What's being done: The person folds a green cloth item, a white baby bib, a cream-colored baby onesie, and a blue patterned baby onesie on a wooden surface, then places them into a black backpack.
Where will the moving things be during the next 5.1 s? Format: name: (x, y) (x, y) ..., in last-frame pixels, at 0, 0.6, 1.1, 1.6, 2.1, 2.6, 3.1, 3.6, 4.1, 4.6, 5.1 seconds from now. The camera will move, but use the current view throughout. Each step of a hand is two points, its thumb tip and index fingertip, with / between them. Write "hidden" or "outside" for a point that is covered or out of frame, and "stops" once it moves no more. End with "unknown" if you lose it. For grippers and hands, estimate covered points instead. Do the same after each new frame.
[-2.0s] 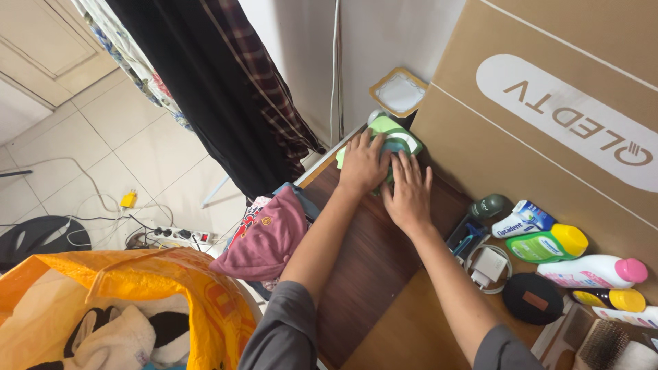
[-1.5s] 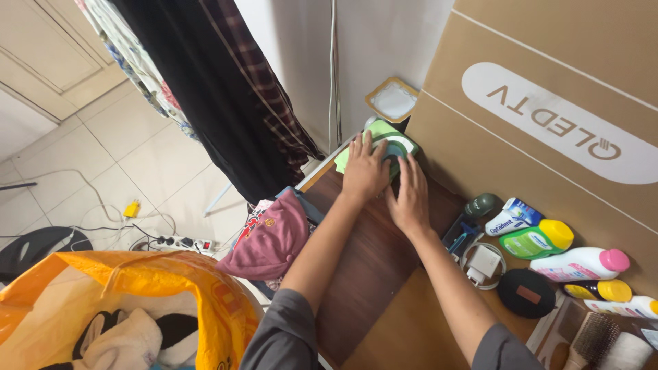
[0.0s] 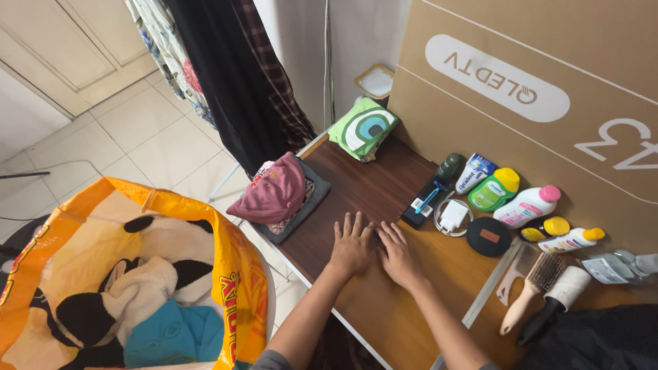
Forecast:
white baby hat with red lettering: hidden hidden hidden outside outside outside outside (566, 353) (447, 306) (416, 301) (401, 285)
left hand: (374, 247)/(370, 221) (370, 248)/(371, 224) (386, 262)/(388, 246) (525, 293)/(530, 287) outside outside outside (559, 320)/(557, 309) (432, 285)/(416, 250) (394, 278)/(397, 269) (381, 273)/(384, 261)
right hand: (381, 249)/(380, 230) (408, 281)/(412, 260) (412, 286)/(417, 267) outside outside outside outside outside/(625, 355) (465, 302)/(463, 290) (439, 295)/(439, 288) (427, 302)/(429, 291)

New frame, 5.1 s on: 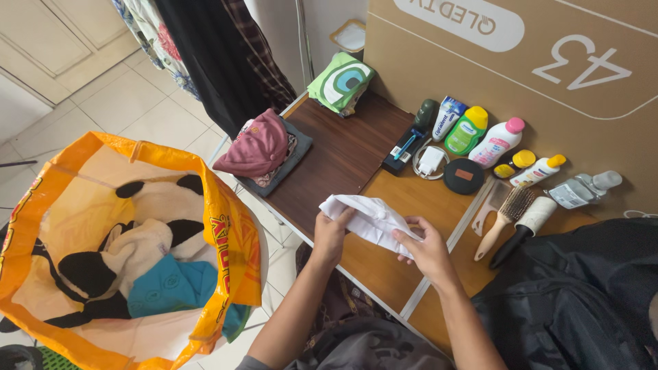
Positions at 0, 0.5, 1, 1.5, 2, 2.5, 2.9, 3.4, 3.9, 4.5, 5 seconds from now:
white baby hat with red lettering: (372, 220) (384, 234) (377, 220) (399, 210) (397, 210) (399, 197) (402, 201) (372, 202) (342, 233) (284, 166) (242, 138)
left hand: (353, 209)/(356, 199) (381, 229)/(370, 197) (362, 212)/(363, 201) (372, 220)/(362, 197) (376, 222)/(355, 193) (385, 229)/(383, 213) (388, 235)/(390, 211) (340, 217)/(343, 213) (316, 217)/(313, 191) (260, 178)/(260, 168) (217, 149)/(204, 143)
right hand: (396, 233)/(399, 226) (405, 221)/(399, 217) (402, 226)/(411, 219) (414, 217)/(404, 208) (411, 218)/(403, 206) (404, 218)/(404, 205) (422, 206)/(412, 187) (418, 189)/(396, 177) (329, 204)/(326, 204) (320, 148)/(299, 152) (268, 121)/(266, 122)

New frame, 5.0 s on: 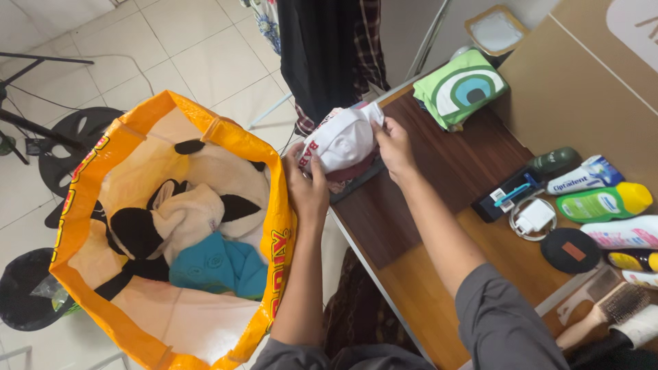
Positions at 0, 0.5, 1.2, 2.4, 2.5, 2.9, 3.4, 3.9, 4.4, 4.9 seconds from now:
white baby hat with red lettering: (340, 140) (338, 122) (341, 146) stops
left hand: (314, 155)/(301, 141) (335, 148)/(330, 122) (347, 154)/(331, 128) (545, 276)/(564, 271) (593, 311)/(626, 305) outside outside outside outside outside
right hand: (373, 122)/(368, 119) (348, 132)/(352, 108) (344, 148)/(351, 118) (523, 321)/(528, 312) outside/(565, 364) outside outside outside outside outside

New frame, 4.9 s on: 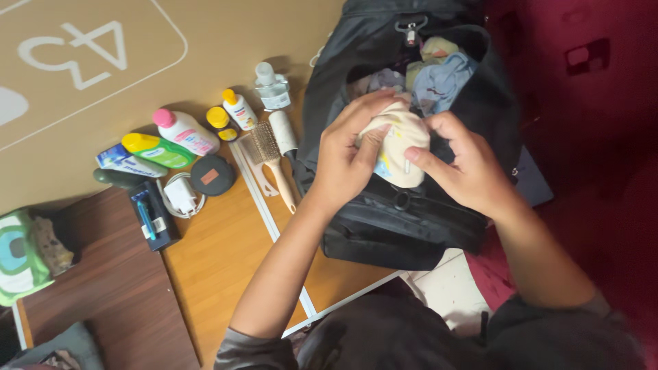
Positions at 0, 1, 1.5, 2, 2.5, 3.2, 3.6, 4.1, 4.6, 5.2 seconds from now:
cream patterned baby onesie: (397, 144) (268, 231) (211, 295) (183, 343) (228, 323) (227, 321) (242, 280) (239, 310) (207, 330) (232, 297)
left hand: (383, 126)/(393, 100) (230, 213)/(221, 205) (162, 307)/(147, 295) (114, 369)/(114, 349) outside/(129, 361) (155, 362)/(142, 350) outside/(152, 364) (206, 344)/(169, 330) outside outside
right hand: (411, 153)/(417, 131) (284, 233)/(280, 221) (194, 298)/(173, 289) (181, 368)/(158, 334) (219, 309)/(206, 319) (238, 298)/(239, 297) (230, 232)/(224, 233) (215, 315)/(205, 304) (241, 275)/(241, 263) (241, 260)/(234, 253)

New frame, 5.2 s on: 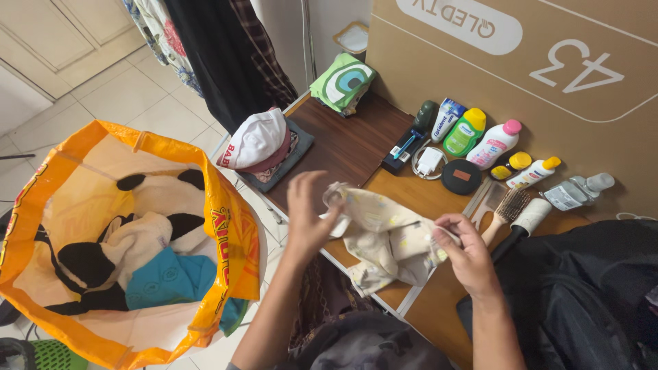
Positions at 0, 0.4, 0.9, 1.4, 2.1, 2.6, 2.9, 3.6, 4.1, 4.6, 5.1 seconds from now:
cream patterned baby onesie: (389, 236) (380, 261) (383, 222) (367, 225) (378, 210) (416, 220) (415, 234) (404, 243) (419, 247) (388, 256) (392, 253)
left hand: (334, 197)/(320, 176) (398, 237)/(393, 223) (350, 197)/(343, 186) (303, 196)/(302, 188) (321, 162)/(306, 151) (328, 171)/(323, 171) (350, 205)/(353, 192) (353, 206)/(352, 215) (370, 206)/(367, 212) (392, 244)/(390, 225) (372, 218)/(371, 211)
right hand: (436, 232)/(436, 224) (395, 248)/(403, 223) (436, 232)/(431, 222) (443, 226)/(445, 222) (458, 209)/(464, 206) (480, 209)/(485, 207) (473, 210)/(475, 210) (466, 223)/(462, 228) (482, 241)/(478, 241) (411, 238)/(408, 227) (426, 235)/(424, 241)

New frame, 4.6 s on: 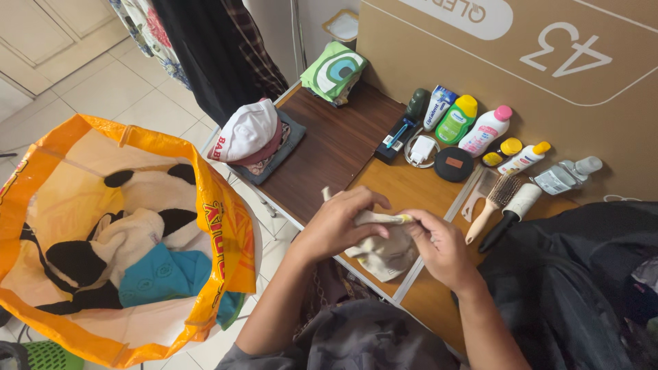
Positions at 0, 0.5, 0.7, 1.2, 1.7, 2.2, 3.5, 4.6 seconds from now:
cream patterned baby onesie: (382, 245) (386, 242) (376, 236) (378, 231) (407, 243) (426, 218) (378, 210) (368, 220)
left hand: (386, 233)/(384, 213) (366, 207)/(364, 200) (357, 196)/(356, 195) (352, 195)/(353, 193) (385, 242)/(377, 181) (364, 205)/(362, 194) (313, 220)/(319, 215) (318, 197)/(315, 180)
right hand: (405, 226)/(402, 216) (420, 223)/(418, 229) (411, 239)/(407, 230) (429, 225)/(415, 208) (433, 224)/(422, 211) (484, 193)/(479, 199) (448, 253)/(443, 247) (381, 244)/(394, 213)

